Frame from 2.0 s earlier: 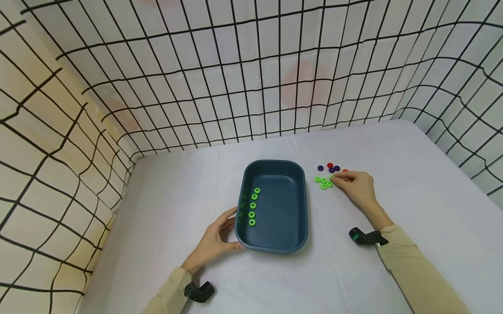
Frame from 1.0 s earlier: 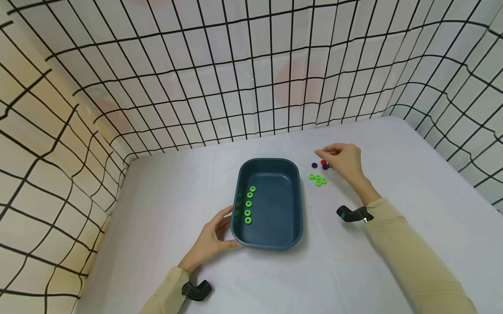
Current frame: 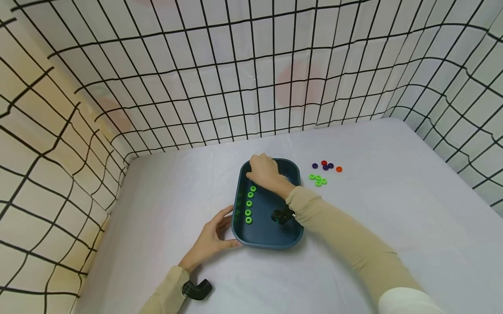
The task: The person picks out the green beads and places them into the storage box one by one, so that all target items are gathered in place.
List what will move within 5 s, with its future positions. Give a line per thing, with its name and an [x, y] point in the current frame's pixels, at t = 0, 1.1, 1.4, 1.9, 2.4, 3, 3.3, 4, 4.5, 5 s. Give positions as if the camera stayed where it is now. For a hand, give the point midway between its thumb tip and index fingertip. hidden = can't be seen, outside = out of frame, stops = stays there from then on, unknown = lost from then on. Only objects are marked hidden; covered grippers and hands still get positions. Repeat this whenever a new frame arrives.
green ring bead: [324, 181] [324, 181] [324, 181] [324, 181] [324, 181] [324, 181] [324, 180] [324, 175] [309, 156] [271, 154]
right hand: [255, 173] [254, 178] [254, 178] [277, 143] [328, 172] [327, 181] [326, 182] [326, 177] [311, 157] [273, 156]

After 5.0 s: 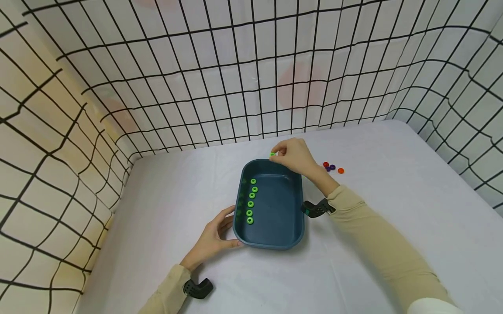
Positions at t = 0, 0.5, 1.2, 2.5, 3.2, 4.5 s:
green ring bead: [273, 154] [254, 172] [256, 181] stops
right hand: [275, 156] [255, 173] [258, 184] [269, 163] [327, 173] [324, 184]

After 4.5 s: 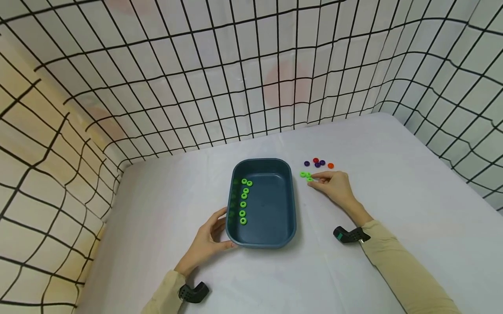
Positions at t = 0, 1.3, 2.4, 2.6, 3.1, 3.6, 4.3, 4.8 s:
green ring bead: [310, 180] [308, 165] [251, 177] [252, 180] stops
right hand: [314, 181] [312, 165] [254, 178] [255, 180] [258, 182] [255, 170] [313, 164] [314, 171]

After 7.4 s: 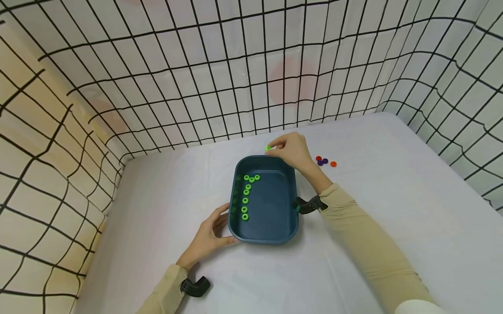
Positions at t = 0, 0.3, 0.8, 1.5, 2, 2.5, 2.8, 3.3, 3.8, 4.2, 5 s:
green ring bead: [268, 148] [255, 162] [261, 175] stops
right hand: [272, 150] [259, 163] [264, 176] [266, 179] [266, 180] [267, 161] [304, 149] [315, 160] [309, 169] stops

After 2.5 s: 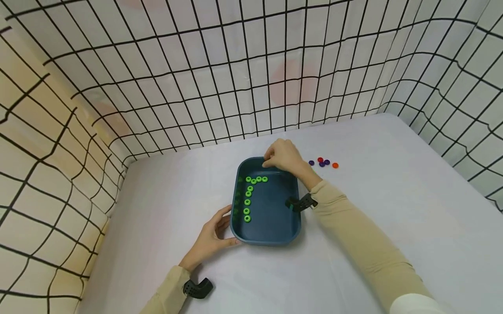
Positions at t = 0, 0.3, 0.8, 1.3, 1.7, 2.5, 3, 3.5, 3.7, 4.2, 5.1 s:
green ring bead: [307, 174] [307, 174] [307, 174] [307, 174] [306, 173] [307, 173] [307, 172] [307, 161] [295, 147] [263, 171] hidden
right hand: [269, 162] [306, 150] [316, 162] [311, 170] [310, 173] [310, 174] [310, 174] [310, 161] [298, 151] [266, 171] unknown

